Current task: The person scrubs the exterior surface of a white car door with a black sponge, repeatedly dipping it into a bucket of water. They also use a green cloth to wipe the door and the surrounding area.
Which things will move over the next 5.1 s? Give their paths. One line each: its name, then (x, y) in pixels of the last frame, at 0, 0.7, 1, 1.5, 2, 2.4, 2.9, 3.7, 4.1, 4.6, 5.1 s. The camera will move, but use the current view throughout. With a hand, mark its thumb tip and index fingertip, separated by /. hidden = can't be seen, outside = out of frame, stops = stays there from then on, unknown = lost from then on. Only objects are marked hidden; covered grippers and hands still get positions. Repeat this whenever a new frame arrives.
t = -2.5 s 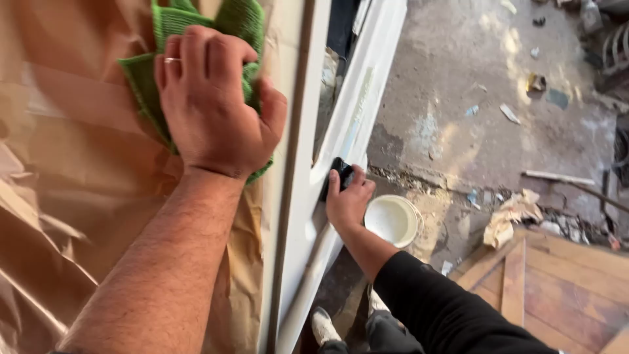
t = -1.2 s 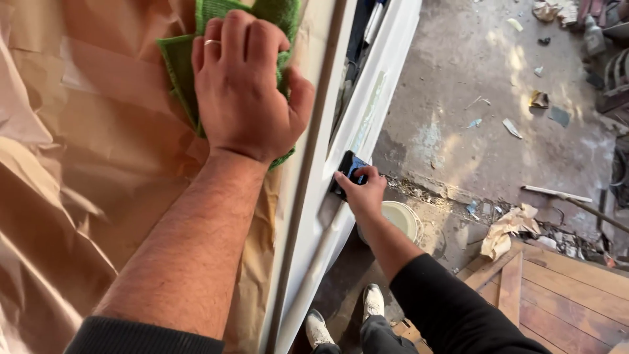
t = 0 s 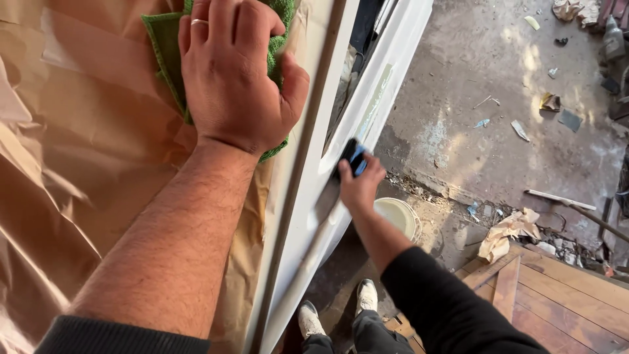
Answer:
black sanding sponge: (351, 158) (355, 153) (353, 151) (338, 182) (351, 166) (360, 145) (347, 174) (348, 171) (350, 164) (354, 158) (343, 179)
left hand: (280, 60)/(269, 38) (272, 53)/(267, 37) (269, 54)/(269, 26) (272, 54)/(268, 29) (285, 58)/(277, 33) (282, 54)/(281, 31) (279, 54)/(271, 34) (283, 58)/(276, 41) (285, 57)/(278, 40) stops
right hand: (342, 162)/(366, 152) (345, 159)/(367, 153) (343, 158)/(365, 150) (335, 181)/(356, 173) (342, 167)/(363, 160) (352, 150)/(371, 144) (340, 175)/(362, 166) (341, 173)/(360, 166) (342, 167)/(361, 160) (345, 162)/(365, 156) (337, 178)/(357, 170)

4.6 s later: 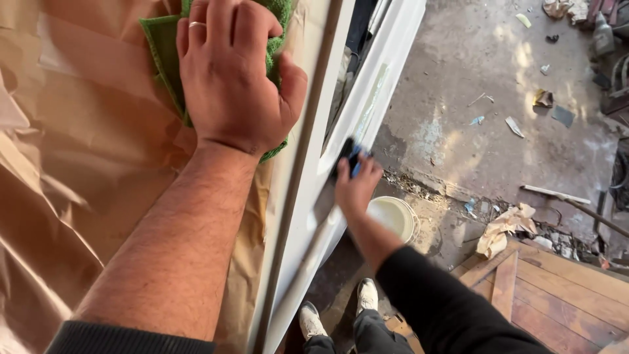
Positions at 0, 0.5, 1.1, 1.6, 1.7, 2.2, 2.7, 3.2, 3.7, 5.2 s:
black sanding sponge: (349, 158) (339, 179) (342, 170) (347, 166) (357, 153) (376, 125) (356, 168) (356, 160) (335, 191) (333, 194)
green cloth: (218, 49) (218, 48) (219, 39) (233, 49) (236, 46) (254, 34) (258, 8) (253, 23) (232, 56) (212, 85)
left hand: (276, 60)/(268, 41) (278, 59)/(267, 39) (275, 52)/(267, 32) (282, 64)/(281, 39) (282, 63)/(281, 39) (286, 55)/(285, 33) (288, 51)/(287, 28) (276, 63)/(274, 41) (273, 82)/(264, 59) (263, 99)/(258, 82)
right hand: (341, 163)/(361, 156) (333, 178)/(353, 170) (335, 172)/(354, 162) (340, 166)/(358, 161) (347, 160)/(364, 157) (371, 128)/(390, 122) (344, 171)/(372, 161) (347, 162)/(369, 157) (326, 192)/(348, 187) (326, 197)/(348, 191)

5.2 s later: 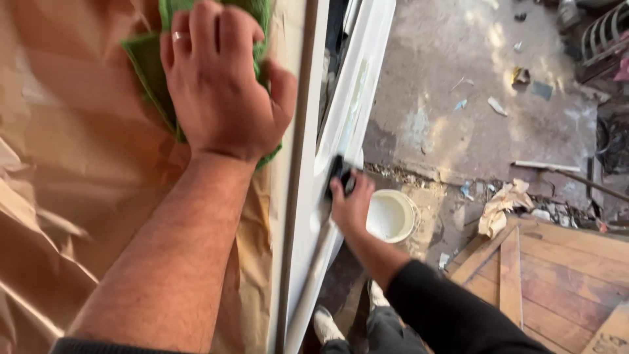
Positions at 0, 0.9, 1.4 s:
black sanding sponge: (340, 177) (344, 163) (339, 177)
right hand: (334, 182)/(355, 172) (338, 166)/(360, 158) (333, 181)/(352, 173)

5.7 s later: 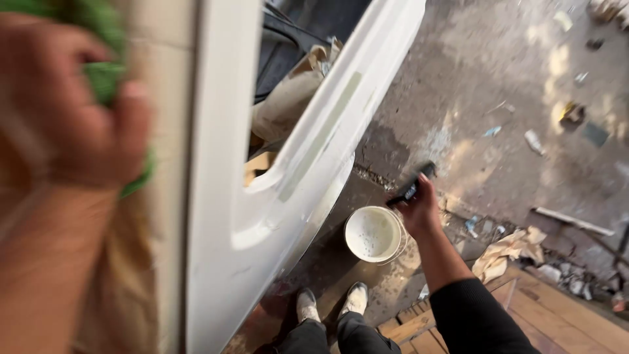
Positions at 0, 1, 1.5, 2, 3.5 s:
black sanding sponge: (411, 186) (342, 165) (383, 105) (339, 181) (306, 250)
green cloth: (84, 64) (82, 25) (111, 27) (130, 8) (113, 22)
left hand: (135, 85)/(99, 60) (155, 67)/(125, 41) (169, 80)/(133, 54) (198, 47)/(164, 20) (185, 51)/(156, 20)
right hand: (420, 177)/(408, 175) (349, 161)/(326, 151) (385, 97)/(386, 94) (342, 177)/(344, 153) (305, 265)/(297, 212)

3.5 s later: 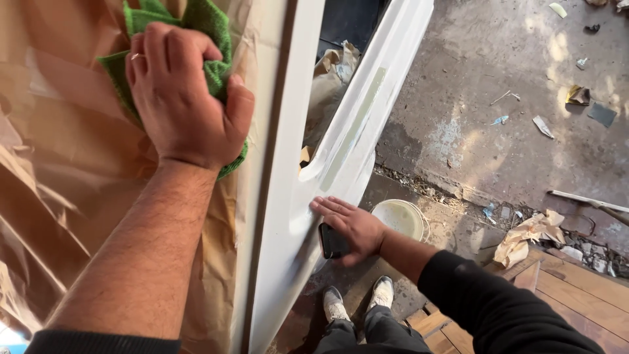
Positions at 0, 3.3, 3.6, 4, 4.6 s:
black sanding sponge: (333, 240) (325, 179) (326, 174) (319, 192) (318, 191)
green cloth: (177, 69) (160, 88) (152, 88) stops
left hand: (230, 82)/(209, 62) (202, 81)/(185, 60) (201, 81)/(182, 61) (193, 86)/(179, 63) (188, 87)/(176, 64)
right hand: (334, 254)/(320, 208) (331, 198)/(321, 181) (330, 199)/(321, 180) (327, 203)/(319, 184) (327, 206)/(315, 188)

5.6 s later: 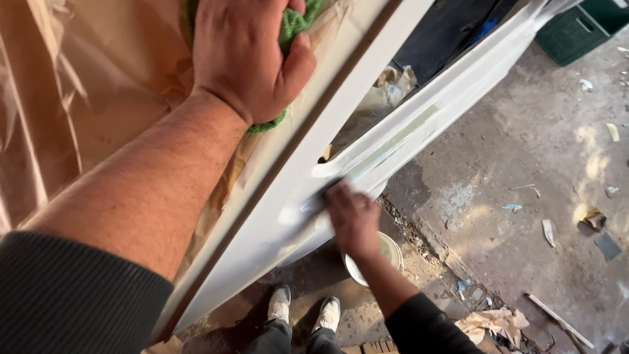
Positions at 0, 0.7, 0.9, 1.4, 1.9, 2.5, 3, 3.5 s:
black sanding sponge: (333, 192) (324, 197) (327, 205) (324, 203) (327, 195) (326, 196) (324, 196) (322, 202)
right hand: (330, 208)/(334, 189) (328, 214)/(324, 197) (328, 217)/(330, 196) (327, 215)/(330, 196) (333, 210)/(332, 192) (320, 221)/(321, 201) stops

